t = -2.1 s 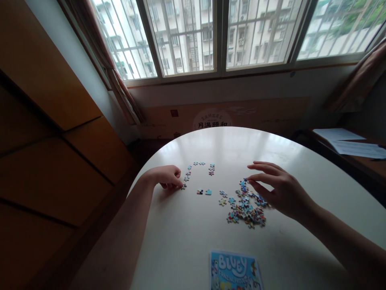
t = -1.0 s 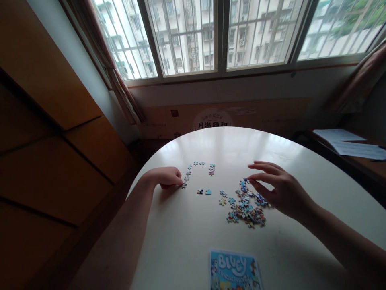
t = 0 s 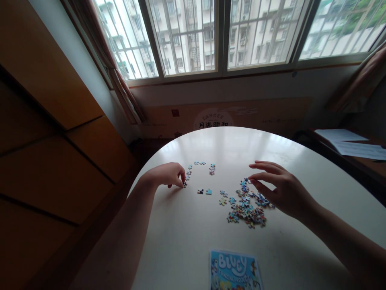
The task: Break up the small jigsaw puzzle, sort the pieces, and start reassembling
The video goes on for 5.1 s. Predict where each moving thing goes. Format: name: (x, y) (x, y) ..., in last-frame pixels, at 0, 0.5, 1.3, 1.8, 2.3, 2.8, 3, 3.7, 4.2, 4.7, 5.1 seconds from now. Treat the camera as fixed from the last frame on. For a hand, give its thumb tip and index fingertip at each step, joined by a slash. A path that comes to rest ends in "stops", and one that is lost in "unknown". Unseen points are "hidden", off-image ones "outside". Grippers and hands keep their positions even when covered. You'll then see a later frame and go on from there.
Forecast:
left hand: (181, 188)/(182, 185) (183, 189)/(181, 186) (184, 189)/(181, 185) (184, 191)/(182, 186) (182, 183)/(178, 181) (186, 183)/(177, 182) (190, 175)/(176, 175) (212, 171)/(199, 176) (219, 188)/(207, 188) (222, 194)/(207, 190) (229, 210)/(215, 200)
right hand: (254, 181)/(250, 182) (256, 180)/(252, 181) (261, 177)/(257, 178) (262, 177)/(258, 177) (260, 178)/(257, 177) (259, 176)/(255, 177) (259, 180)/(253, 179) (260, 180)/(251, 179) (262, 178)/(253, 180) (250, 195)/(244, 194) (243, 213)/(235, 208)

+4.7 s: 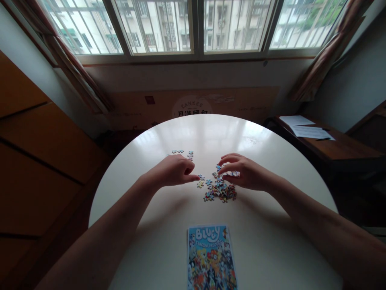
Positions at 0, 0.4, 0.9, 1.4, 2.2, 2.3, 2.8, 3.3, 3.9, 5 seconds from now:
pale multicolored jigsaw piece: hidden hidden hidden hidden (217, 173) (215, 170) (217, 173) (216, 174) (191, 169) (190, 166)
left hand: (198, 180)/(183, 178) (205, 193)/(191, 187) (203, 195)/(191, 188) (205, 190)/(196, 186) (181, 148)/(172, 156) (193, 158)/(188, 162) (219, 177)/(221, 174) (215, 178)/(215, 176) (187, 168)/(187, 169) (187, 166)/(188, 168)
right hand: (223, 178)/(218, 177) (217, 194)/(211, 191) (229, 178)/(223, 175) (226, 189)/(222, 187) (220, 177)/(217, 177) (219, 174)/(215, 172) (217, 176)/(216, 165) (218, 173)/(215, 162) (230, 159)/(225, 156) (230, 171)/(226, 172)

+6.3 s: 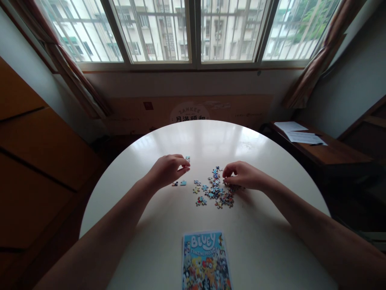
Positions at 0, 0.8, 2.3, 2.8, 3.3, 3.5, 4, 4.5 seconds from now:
dark patterned jigsaw piece: (225, 180) (228, 168) (215, 174) (209, 174) (185, 176) stops
left hand: (188, 168)/(190, 170) (180, 162)/(181, 164) (207, 177)/(208, 173) (204, 175)/(205, 178) (181, 177)/(182, 179) (181, 178)/(183, 179) (179, 176)/(182, 178) (182, 166)/(182, 170)
right hand: (226, 181)/(224, 180) (232, 170)/(224, 171) (214, 177)/(215, 175) (212, 176)/(212, 174) (221, 168)/(220, 165) (223, 167)/(221, 164) (234, 164)/(231, 164) (235, 172)/(232, 173)

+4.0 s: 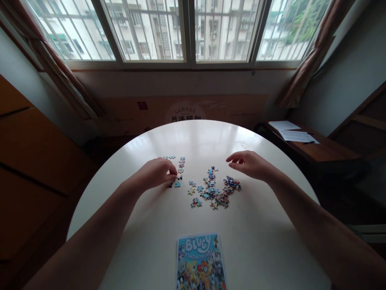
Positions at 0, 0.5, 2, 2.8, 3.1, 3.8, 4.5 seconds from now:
dark corner jigsaw piece: hidden (227, 172) (204, 178) (156, 175) (145, 187) (150, 193) (151, 192)
left hand: (174, 178)/(177, 179) (176, 168)/(176, 171) (206, 186)/(201, 181) (155, 174)/(154, 175) (144, 185)/(144, 186) (151, 192)/(153, 192) (147, 195)/(139, 193)
right hand: (230, 165)/(226, 164) (230, 172)/(228, 173) (207, 183)/(212, 175) (218, 170)/(215, 167) (217, 172)/(215, 169) (217, 175)/(213, 172) (217, 174)/(214, 173)

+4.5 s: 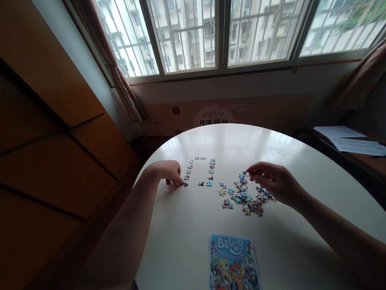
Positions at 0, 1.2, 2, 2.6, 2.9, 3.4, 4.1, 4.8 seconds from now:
left hand: (183, 186)/(176, 183) (179, 187)/(175, 189) (186, 179)/(173, 182) (179, 186)/(170, 184) (181, 189)/(173, 186) (185, 160)/(191, 162) (188, 161)/(186, 160) (188, 160)/(180, 161)

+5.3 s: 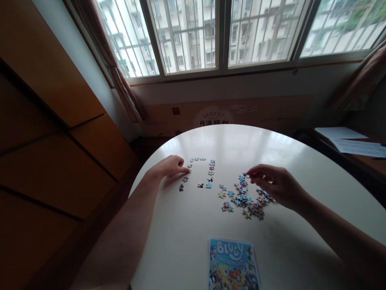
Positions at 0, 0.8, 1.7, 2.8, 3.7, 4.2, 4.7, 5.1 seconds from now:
dark corner jigsaw piece: (181, 188) (181, 188) (183, 185) hidden hidden hidden (187, 181) (187, 181)
left hand: (190, 172)/(178, 169) (188, 177)/(175, 170) (182, 189)/(177, 187) (221, 195)/(204, 193) (232, 197)/(216, 196) (224, 185)/(230, 188) (227, 192)/(237, 199) (231, 190)/(243, 194)
right hand: (252, 180)/(247, 178) (252, 180)/(247, 178) (252, 180)/(247, 178) (247, 190)/(241, 191) (254, 201)/(246, 203) (253, 202)/(247, 204) (256, 198)/(250, 198) (258, 197)/(254, 198)

